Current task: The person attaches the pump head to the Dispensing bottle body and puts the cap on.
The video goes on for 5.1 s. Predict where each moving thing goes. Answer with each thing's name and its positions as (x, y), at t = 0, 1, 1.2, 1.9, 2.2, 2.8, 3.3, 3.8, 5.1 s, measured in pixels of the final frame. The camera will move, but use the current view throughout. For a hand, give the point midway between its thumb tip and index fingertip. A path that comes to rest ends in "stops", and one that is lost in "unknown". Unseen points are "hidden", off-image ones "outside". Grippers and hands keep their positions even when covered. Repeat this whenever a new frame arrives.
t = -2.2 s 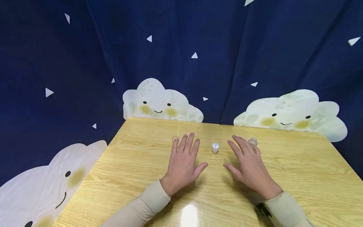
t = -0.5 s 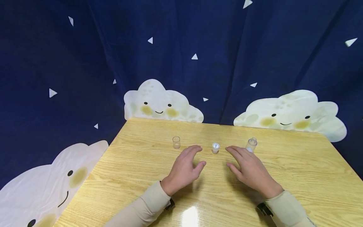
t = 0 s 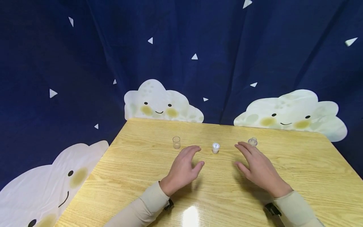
clear dispensing bottle body: (252, 143) (252, 143) (252, 143) (251, 146) (251, 146) (251, 146) (251, 147) (251, 147) (242, 151)
right hand: (237, 154) (255, 141) (254, 140) (253, 141) (251, 142) (252, 142) (250, 144) (251, 144) (240, 149)

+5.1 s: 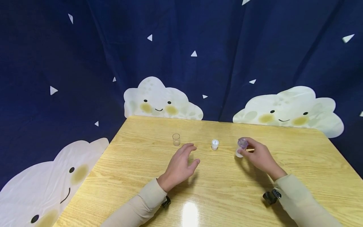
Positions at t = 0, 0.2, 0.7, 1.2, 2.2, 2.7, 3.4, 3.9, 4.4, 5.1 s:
clear dispensing bottle body: (241, 147) (239, 149) (237, 150) (236, 151) (236, 153) (237, 153) (236, 154) stops
left hand: (199, 154) (199, 153) (199, 154) (198, 154) (199, 154) (200, 153) (201, 147) (207, 142) (210, 141) (218, 141)
right hand: (239, 146) (237, 147) (235, 149) (234, 150) (232, 151) stops

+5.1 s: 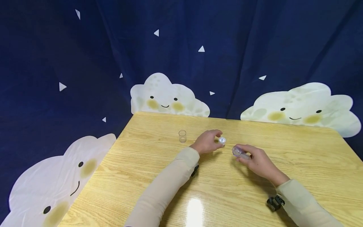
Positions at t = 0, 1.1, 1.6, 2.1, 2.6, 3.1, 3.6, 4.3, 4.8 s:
white pump head: (222, 142) (221, 143) (220, 142) (218, 141) (216, 140) (214, 140) (211, 142) (210, 144) (208, 144)
left hand: (224, 139) (224, 142) (222, 140) (221, 140) (219, 140) (218, 141) (215, 141) stops

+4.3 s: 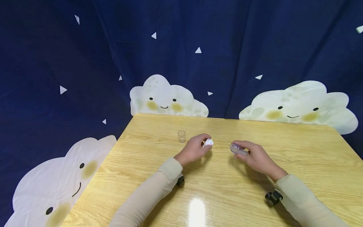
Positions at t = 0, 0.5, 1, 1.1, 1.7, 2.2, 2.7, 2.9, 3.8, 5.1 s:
clear dispensing bottle body: (239, 150) (240, 150) (238, 150) (237, 151) (237, 151) (236, 150) (235, 151) (235, 152) stops
white pump head: (208, 143) (206, 144) (205, 144) (206, 144) (210, 145) (213, 146) (217, 147) stops
left hand: (213, 142) (212, 142) (211, 143) (211, 144) (216, 146) (220, 146) (222, 148) stops
right hand: (235, 148) (235, 148) (234, 148) (234, 148) (233, 149) (233, 149) (231, 151) (230, 151) (229, 152) (228, 152)

